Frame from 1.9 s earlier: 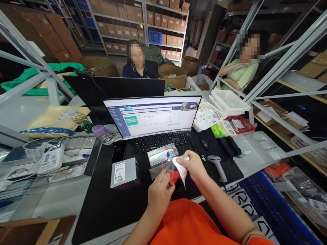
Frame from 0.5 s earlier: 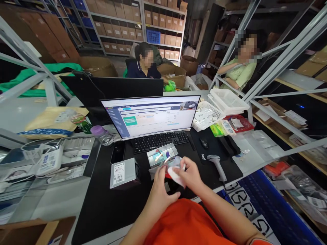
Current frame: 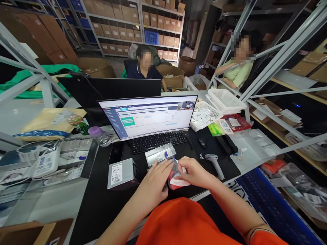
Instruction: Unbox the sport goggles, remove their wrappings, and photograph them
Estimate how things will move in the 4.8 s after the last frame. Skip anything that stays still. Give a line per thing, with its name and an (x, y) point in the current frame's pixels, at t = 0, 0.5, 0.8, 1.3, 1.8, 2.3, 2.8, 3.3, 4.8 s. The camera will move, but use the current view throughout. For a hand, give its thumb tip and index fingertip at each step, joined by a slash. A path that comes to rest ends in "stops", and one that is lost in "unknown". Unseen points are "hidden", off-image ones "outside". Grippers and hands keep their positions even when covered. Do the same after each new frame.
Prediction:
red sport goggles: (173, 180) (168, 178) (170, 178) (165, 167) (166, 169) (165, 167) (168, 177) (165, 179) (168, 184)
white cleaning cloth: (178, 178) (176, 182) (182, 174) (178, 167) (176, 164) (169, 171) (181, 173) (197, 166) (174, 186)
left hand: (162, 182)/(176, 164) (167, 177)/(171, 175) (166, 179)/(172, 170) (164, 169)/(159, 160) (162, 175)/(161, 163) (162, 176)/(157, 163) (161, 181)/(165, 165) (157, 182)/(162, 167) (169, 185)/(173, 181)
right hand: (177, 178)/(184, 174) (173, 182)/(180, 176) (183, 174)/(191, 165) (181, 169)/(191, 170) (175, 157)/(185, 158) (166, 171)/(179, 172) (179, 171)/(191, 168) (199, 167)/(210, 166) (173, 184)/(178, 181)

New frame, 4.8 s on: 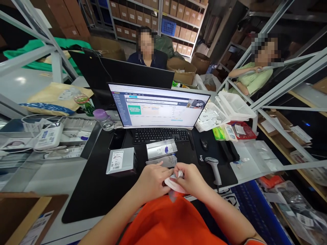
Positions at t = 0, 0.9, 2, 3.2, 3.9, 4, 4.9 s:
red sport goggles: (169, 181) (169, 181) (171, 182) (173, 174) (178, 177) (178, 174) (172, 163)
white cleaning cloth: (175, 184) (183, 191) (182, 189) (180, 171) (188, 172) (187, 170) (175, 172)
left hand: (170, 182)/(174, 179) (164, 179)/(173, 173) (165, 180)/(174, 177) (168, 183)/(170, 167) (166, 178)/(176, 175) (169, 177)/(175, 176) (168, 176)/(170, 175)
right hand: (174, 181)/(180, 180) (186, 198)/(190, 181) (181, 196)/(181, 177) (181, 171)/(193, 177) (188, 168)/(201, 175) (191, 164)/(200, 172) (177, 171)/(189, 179)

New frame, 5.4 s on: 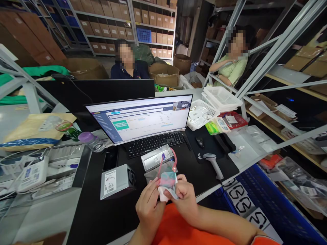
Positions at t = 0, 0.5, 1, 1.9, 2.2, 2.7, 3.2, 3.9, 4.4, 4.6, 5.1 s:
red sport goggles: (167, 178) (167, 185) (172, 194) (175, 193) (174, 190) (166, 181) (164, 180) (166, 182) (169, 175) (168, 178) (176, 172)
white cleaning cloth: (167, 186) (205, 168) (185, 200) (188, 185) (198, 155) (192, 150) (178, 175) (177, 177) (176, 181) (179, 177) (180, 186)
left hand: (161, 191)/(163, 187) (157, 192)/(161, 193) (167, 202)/(173, 209) (165, 199)/(171, 204) (162, 199)/(168, 198) (158, 192)/(162, 190) (162, 180)/(161, 175) (165, 183)/(164, 180) (165, 185)/(165, 180) (164, 185)/(165, 180) (170, 190)/(172, 183)
right hand: (166, 189)/(185, 196) (201, 174)/(221, 173) (179, 205)/(192, 189) (189, 186)/(198, 175) (199, 149)/(204, 147) (196, 150)/(199, 150) (181, 175)/(184, 173) (180, 176)/(183, 174) (178, 180)/(182, 178) (178, 180)/(183, 177) (176, 179)/(188, 179)

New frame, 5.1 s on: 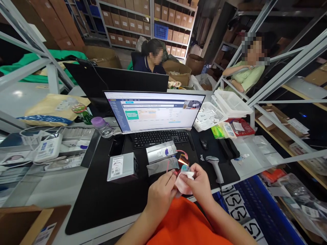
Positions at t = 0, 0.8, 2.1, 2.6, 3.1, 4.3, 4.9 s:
red sport goggles: (181, 167) (175, 178) (167, 174) (178, 182) (178, 184) (179, 184) (182, 188)
white cleaning cloth: (184, 181) (184, 170) (187, 170) (196, 159) (207, 152) (187, 153) (195, 165)
left hand: (174, 182)/(177, 177) (169, 182)/(174, 177) (158, 179)/(164, 174) (163, 187)/(173, 187) (161, 196)/(170, 196) (162, 189)/(170, 191) (164, 193)/(173, 197)
right hand: (181, 174)/(192, 175) (182, 160)/(191, 161) (188, 159)/(196, 163) (195, 156)/(205, 159) (209, 143)/(213, 147) (189, 154)/(191, 159) (199, 153)/(200, 157)

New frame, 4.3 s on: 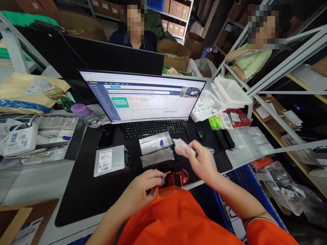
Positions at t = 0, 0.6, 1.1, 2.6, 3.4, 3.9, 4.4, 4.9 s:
red sport goggles: (174, 180) (176, 184) (175, 188) (173, 186) (174, 188) (174, 187) (172, 184) (174, 170)
white cleaning cloth: (183, 148) (191, 160) (176, 174) (176, 188) (182, 187) (179, 186) (174, 184) (202, 150)
left hand: (155, 185)/(163, 187) (157, 190)/(166, 194) (163, 184)/(171, 188) (161, 186)/(166, 187) (162, 186)/(168, 189) (164, 185)/(170, 187) (164, 181)/(168, 184) (161, 176)/(166, 176)
right hand: (186, 149)/(188, 154) (197, 148)/(197, 152) (188, 185)/(191, 192) (185, 186)/(188, 184) (189, 187)/(195, 181) (182, 186)/(187, 181) (174, 179)/(178, 176) (209, 155)/(202, 149)

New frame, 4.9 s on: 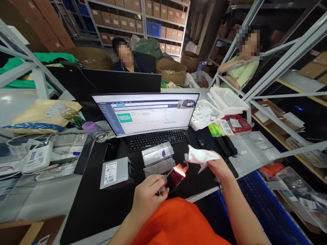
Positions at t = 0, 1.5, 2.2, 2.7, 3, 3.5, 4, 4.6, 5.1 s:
red sport goggles: (174, 178) (163, 172) (164, 171) (174, 179) (173, 182) (169, 188) (171, 186) (173, 182) (166, 167)
white cleaning cloth: (200, 157) (164, 163) (167, 172) (178, 172) (178, 177) (178, 192) (185, 190) (184, 166) (170, 168)
left hand: (162, 184)/(166, 184) (165, 179)/(165, 175) (163, 179)/(165, 176) (168, 178)/(176, 164) (168, 180)/(174, 174) (172, 191)/(175, 188) (169, 188)/(175, 179) (163, 182)/(166, 175) (165, 171)/(161, 161)
right hand: (206, 161)/(200, 156) (169, 154)/(171, 155) (168, 178)/(179, 189) (176, 176)/(188, 176) (179, 182)/(192, 183) (175, 193)/(180, 191) (186, 197)/(194, 193) (190, 168)/(193, 170) (167, 175)/(174, 182)

